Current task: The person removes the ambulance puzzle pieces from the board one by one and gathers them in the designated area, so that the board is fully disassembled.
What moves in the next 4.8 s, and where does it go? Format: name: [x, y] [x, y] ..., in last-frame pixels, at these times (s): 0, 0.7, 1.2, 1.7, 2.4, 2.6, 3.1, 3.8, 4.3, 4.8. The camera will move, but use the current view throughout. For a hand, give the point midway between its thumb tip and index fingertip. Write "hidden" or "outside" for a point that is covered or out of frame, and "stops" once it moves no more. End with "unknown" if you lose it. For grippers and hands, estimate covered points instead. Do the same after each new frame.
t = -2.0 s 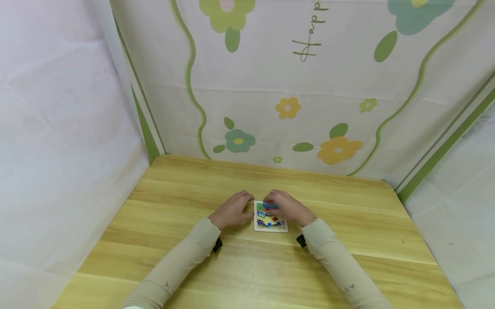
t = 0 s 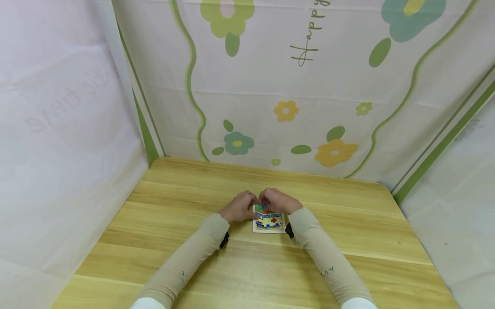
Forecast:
green tree corner puzzle piece: [260, 208] [259, 208] [260, 207] [288, 206] [298, 211] stops
right hand: [262, 210] [261, 206] [261, 204] [291, 203] [301, 208] [301, 208] [295, 207] [273, 210] [271, 213] [273, 214]

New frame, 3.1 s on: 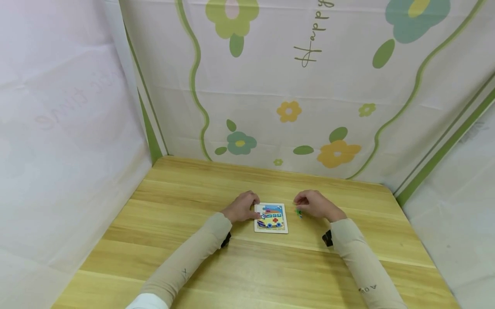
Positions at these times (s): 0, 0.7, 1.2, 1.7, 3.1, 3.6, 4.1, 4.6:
blue sky puzzle piece with red siren: [271, 209] [271, 209] [271, 209] [270, 209] [269, 208] [269, 208] [278, 206] [307, 208]
right hand: [296, 207] [274, 210] [273, 213] [274, 214] [275, 210] [274, 208] [283, 205] [313, 208]

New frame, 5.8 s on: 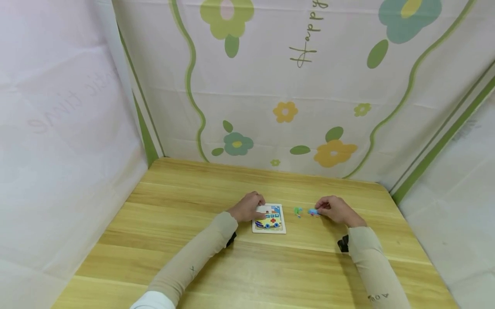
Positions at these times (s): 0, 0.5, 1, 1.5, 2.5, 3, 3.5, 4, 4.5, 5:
blue sky corner puzzle piece: [276, 209] [276, 209] [276, 209] [276, 210] [277, 210] [278, 210] [278, 209] [277, 209] [298, 208] [332, 211]
right hand: [319, 212] [302, 210] [281, 210] [279, 212] [280, 213] [280, 213] [280, 208] [279, 207] [299, 206] [335, 208]

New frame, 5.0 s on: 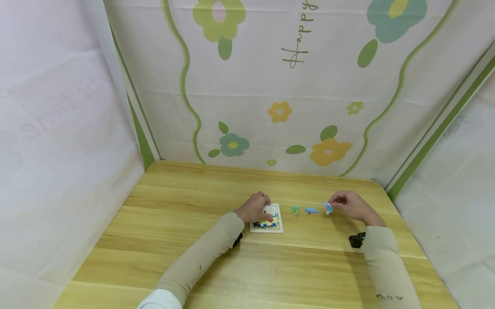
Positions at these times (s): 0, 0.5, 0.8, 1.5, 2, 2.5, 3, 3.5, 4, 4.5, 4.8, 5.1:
ambulance windshield puzzle piece: hidden hidden hidden hidden [257, 217] [257, 217] [256, 216] [257, 217] [257, 216] [267, 212] [282, 211] [298, 215]
left hand: [272, 213] [272, 213] [272, 213] [272, 212] [259, 210] [256, 218] stops
right hand: [331, 206] [334, 211] [331, 211] [327, 209] [286, 207] [260, 215] [259, 221] [259, 220] [258, 215] [268, 211] [285, 211] [302, 214]

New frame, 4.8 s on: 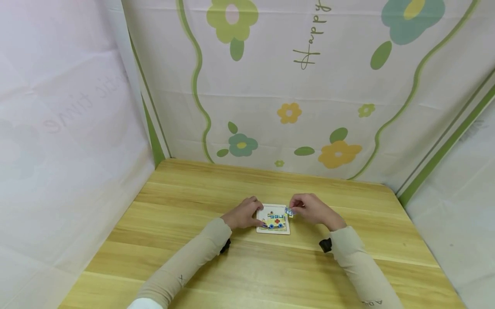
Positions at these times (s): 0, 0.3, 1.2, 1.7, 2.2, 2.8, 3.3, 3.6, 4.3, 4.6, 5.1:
ambulance windshield puzzle piece: [289, 212] [305, 217] [306, 225] stops
right hand: [292, 212] [309, 216] [308, 222] [297, 217] [276, 214] stops

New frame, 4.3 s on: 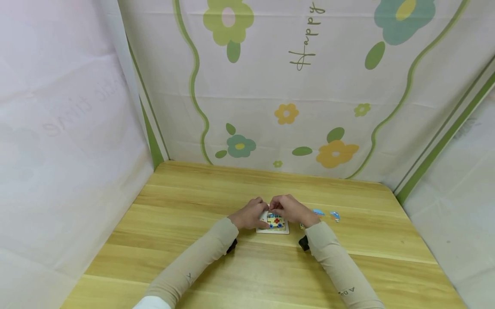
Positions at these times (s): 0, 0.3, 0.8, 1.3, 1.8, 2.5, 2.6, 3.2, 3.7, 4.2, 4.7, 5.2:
yellow ambulance center puzzle piece: [271, 217] [271, 218] [272, 218] [275, 217] [303, 218] [321, 228] stops
left hand: [270, 220] [270, 220] [270, 220] [270, 220] [270, 220] [270, 220] [270, 220] [270, 220] [270, 220] [274, 221] [281, 221] [280, 221]
right hand: [272, 214] [273, 215] [273, 216] [275, 212] [306, 213] [323, 222] [323, 222] [316, 215] [287, 216] [282, 221] [283, 220] [286, 212]

